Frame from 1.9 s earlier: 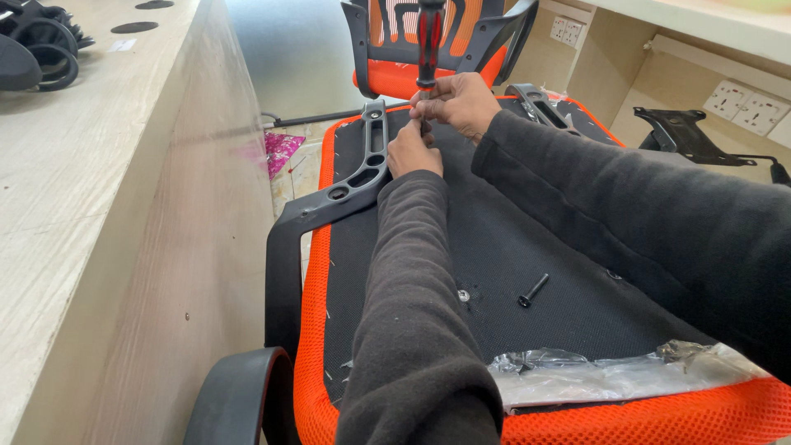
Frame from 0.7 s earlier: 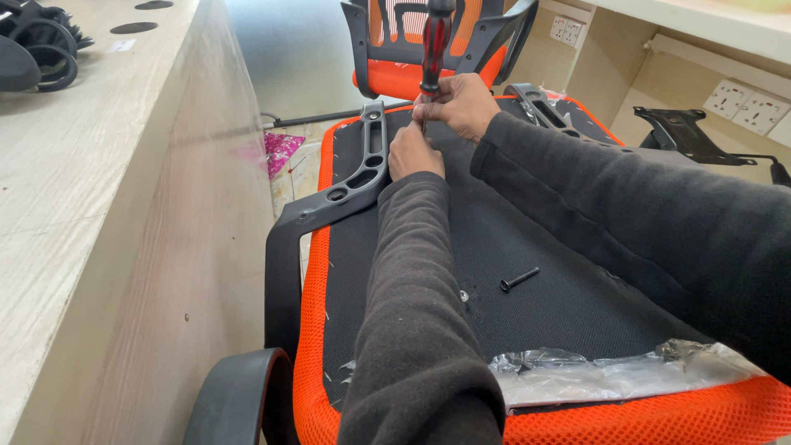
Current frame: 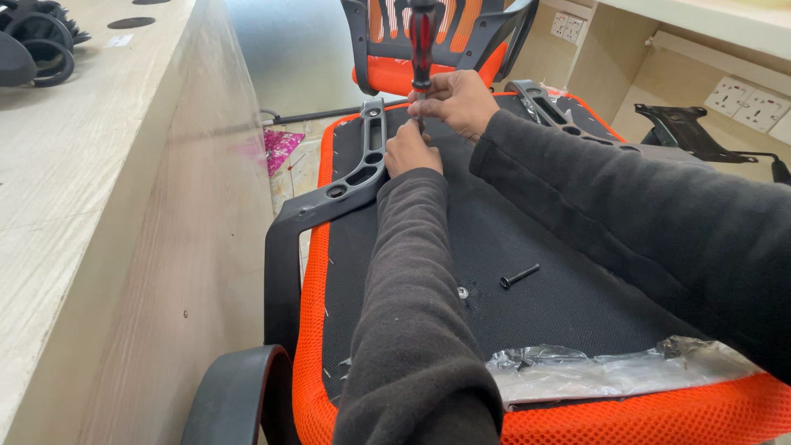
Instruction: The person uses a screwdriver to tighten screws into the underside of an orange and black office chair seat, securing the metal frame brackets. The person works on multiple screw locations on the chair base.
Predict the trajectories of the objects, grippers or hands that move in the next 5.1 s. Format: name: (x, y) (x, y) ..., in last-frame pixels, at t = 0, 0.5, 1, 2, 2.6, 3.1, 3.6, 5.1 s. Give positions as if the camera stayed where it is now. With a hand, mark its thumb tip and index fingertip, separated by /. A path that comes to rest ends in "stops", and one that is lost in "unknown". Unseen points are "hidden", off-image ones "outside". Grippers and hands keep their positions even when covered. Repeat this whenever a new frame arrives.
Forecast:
red and black screwdriver: (421, 69) (428, 63) (441, 51) (571, 168) (620, 146) (642, 172) (660, 174) (663, 174)
black bolt: (520, 276) (520, 276) (520, 276) (531, 294) (532, 272) (503, 249) (493, 246) hidden
left hand: (426, 143)/(420, 123) (422, 141)/(423, 129) (430, 141)/(424, 129) (503, 295)/(490, 279) (496, 311)/(481, 291) (473, 258)/(465, 259) (464, 265)/(460, 246) (568, 225)/(572, 232)
right hand: (416, 109)/(416, 95) (422, 71)/(412, 69) (435, 52)/(430, 56) (583, 151)/(559, 167) (631, 138)/(605, 145) (662, 167)/(624, 170) (680, 174)/(641, 162) (690, 165)/(644, 171)

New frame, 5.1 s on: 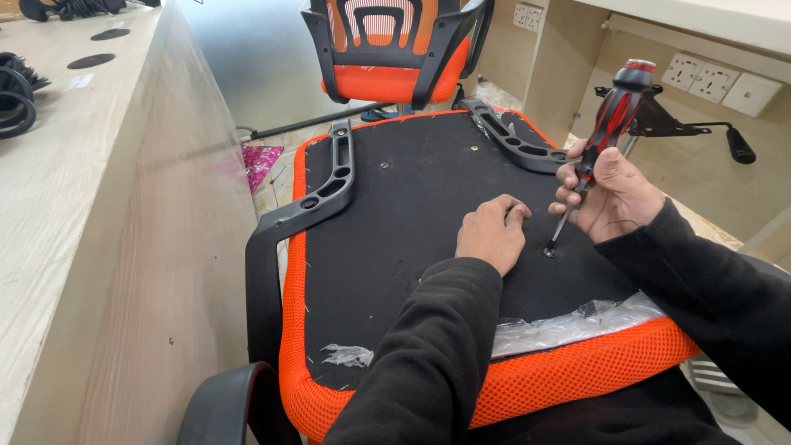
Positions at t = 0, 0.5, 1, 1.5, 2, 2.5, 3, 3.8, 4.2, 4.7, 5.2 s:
red and black screwdriver: (593, 155) (589, 155) (577, 157) (579, 161) (580, 156) (573, 156) (573, 156) (572, 156) (567, 155) (563, 155) (575, 149)
left hand: (518, 210)/(524, 216) (529, 219)/(527, 220) (567, 240)/(558, 232) (567, 245)/(556, 232) (573, 247)/(552, 233) (571, 246)/(550, 233) (565, 246)/(552, 232) (570, 247)/(549, 236) (568, 244)/(554, 235) (569, 242)/(557, 231) (566, 240)/(554, 225)
right hand: (614, 144)/(578, 153) (608, 153)/(572, 161) (599, 158)/(567, 159) (600, 159)/(563, 173) (591, 167)/(568, 155) (590, 163)/(559, 161) (583, 172)/(561, 151) (587, 167)/(560, 161) (584, 167)/(556, 159) (579, 171)/(555, 161) (586, 166)/(569, 149)

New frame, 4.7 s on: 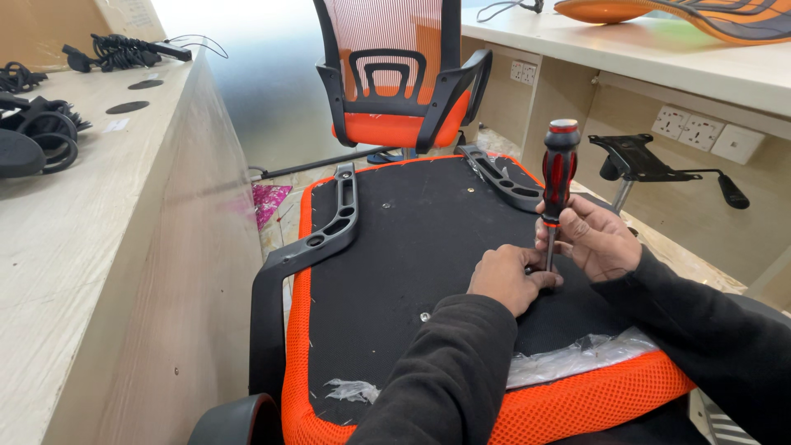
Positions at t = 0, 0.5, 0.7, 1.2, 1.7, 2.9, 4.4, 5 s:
right hand: (569, 216)/(547, 206) (575, 211)/(559, 196) (577, 210)/(551, 204) (574, 218)/(560, 195) (575, 212)/(551, 205) (572, 215)/(554, 198) (572, 215)/(554, 201) (574, 211)/(559, 194)

